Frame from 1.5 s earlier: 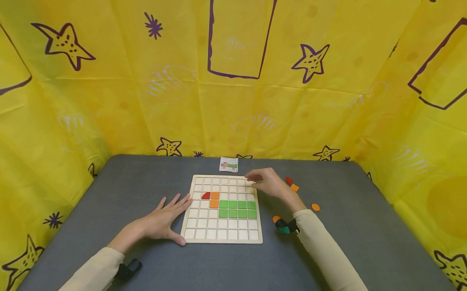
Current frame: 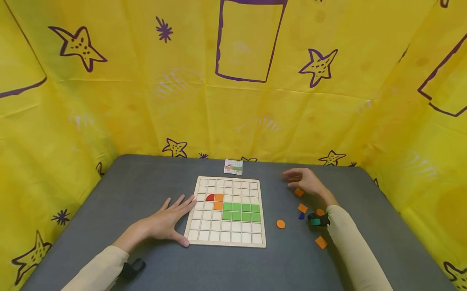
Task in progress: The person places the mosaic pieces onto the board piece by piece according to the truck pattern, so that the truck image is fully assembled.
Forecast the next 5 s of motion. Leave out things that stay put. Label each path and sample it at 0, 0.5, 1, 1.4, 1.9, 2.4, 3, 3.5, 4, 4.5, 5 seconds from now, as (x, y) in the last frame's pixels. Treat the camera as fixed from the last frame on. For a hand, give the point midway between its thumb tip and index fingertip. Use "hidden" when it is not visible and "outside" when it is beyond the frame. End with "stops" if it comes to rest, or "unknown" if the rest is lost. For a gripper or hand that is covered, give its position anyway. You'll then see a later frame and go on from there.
red quarter-circle mosaic piece: (293, 184) (293, 184) (293, 185) (291, 185) (290, 182) (287, 181) (278, 182) (269, 183) (260, 185) (250, 186) (244, 190)
right hand: (284, 182) (289, 184) (289, 185) (288, 185) (287, 182) (283, 180) (273, 182) (264, 183) (254, 185) (245, 187) (238, 191)

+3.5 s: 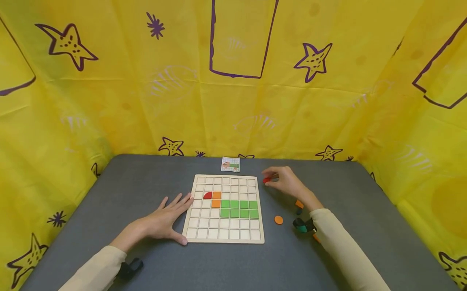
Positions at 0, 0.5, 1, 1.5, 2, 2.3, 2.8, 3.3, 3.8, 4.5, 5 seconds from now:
red quarter-circle mosaic piece: (266, 179) (257, 182) (247, 183) (241, 188) (231, 190) (226, 192) (214, 193) (202, 197) (198, 203) stops
right hand: (262, 180) (251, 182) (242, 184) (235, 189) (226, 191) (220, 194) (208, 196) (195, 199) (190, 204) stops

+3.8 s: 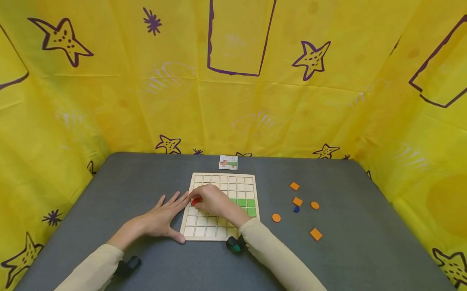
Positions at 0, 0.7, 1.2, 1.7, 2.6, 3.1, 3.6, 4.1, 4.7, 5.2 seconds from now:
right hand: (187, 203) (186, 203) (187, 202) (199, 202) (224, 206) (246, 207) (265, 212) (286, 217) (309, 229) (315, 236)

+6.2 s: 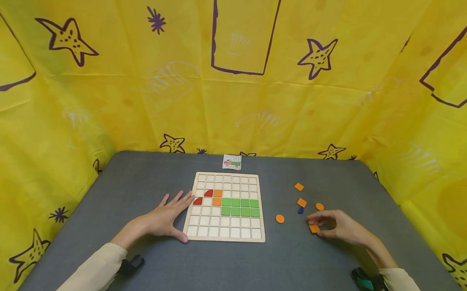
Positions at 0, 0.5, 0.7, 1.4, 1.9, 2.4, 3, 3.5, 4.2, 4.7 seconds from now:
orange square mosaic piece: (314, 228) (309, 217) (306, 215) (292, 208) (280, 206) (267, 201) (252, 198) (238, 202) (220, 208) (216, 209)
right hand: (311, 229) (306, 218) (304, 215) (290, 208) (278, 207) (263, 203) (248, 200) (233, 203) (214, 209) (210, 211)

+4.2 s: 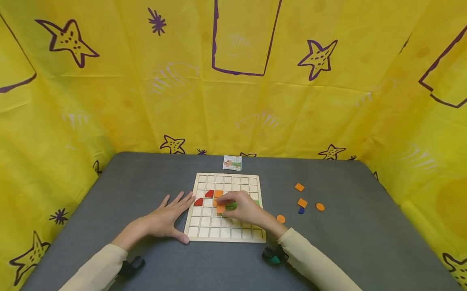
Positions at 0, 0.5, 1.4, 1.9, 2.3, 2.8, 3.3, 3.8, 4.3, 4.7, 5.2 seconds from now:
orange square mosaic piece: (302, 203) (302, 203) (302, 203) (302, 203) (302, 203) (302, 203) (302, 203) (302, 203) (300, 199) (293, 197) (279, 196)
right hand: (215, 210) (211, 212) (231, 192) (259, 185) (274, 188) (289, 195) (301, 202) (299, 204) (298, 200) (292, 198) (277, 197)

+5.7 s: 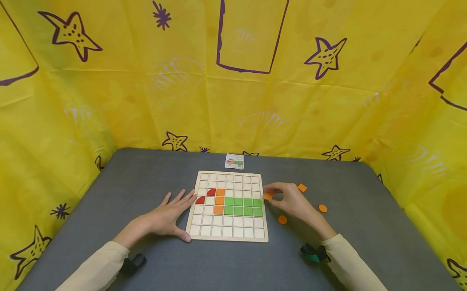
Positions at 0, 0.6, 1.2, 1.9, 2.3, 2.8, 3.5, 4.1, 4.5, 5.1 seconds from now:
orange square mosaic piece: (268, 196) (253, 199) (237, 205) (223, 207) (214, 206) (209, 209) stops
right hand: (264, 196) (248, 200) (232, 206) (217, 208) (208, 208) (203, 210) (210, 203) (242, 190) (257, 190) (277, 186)

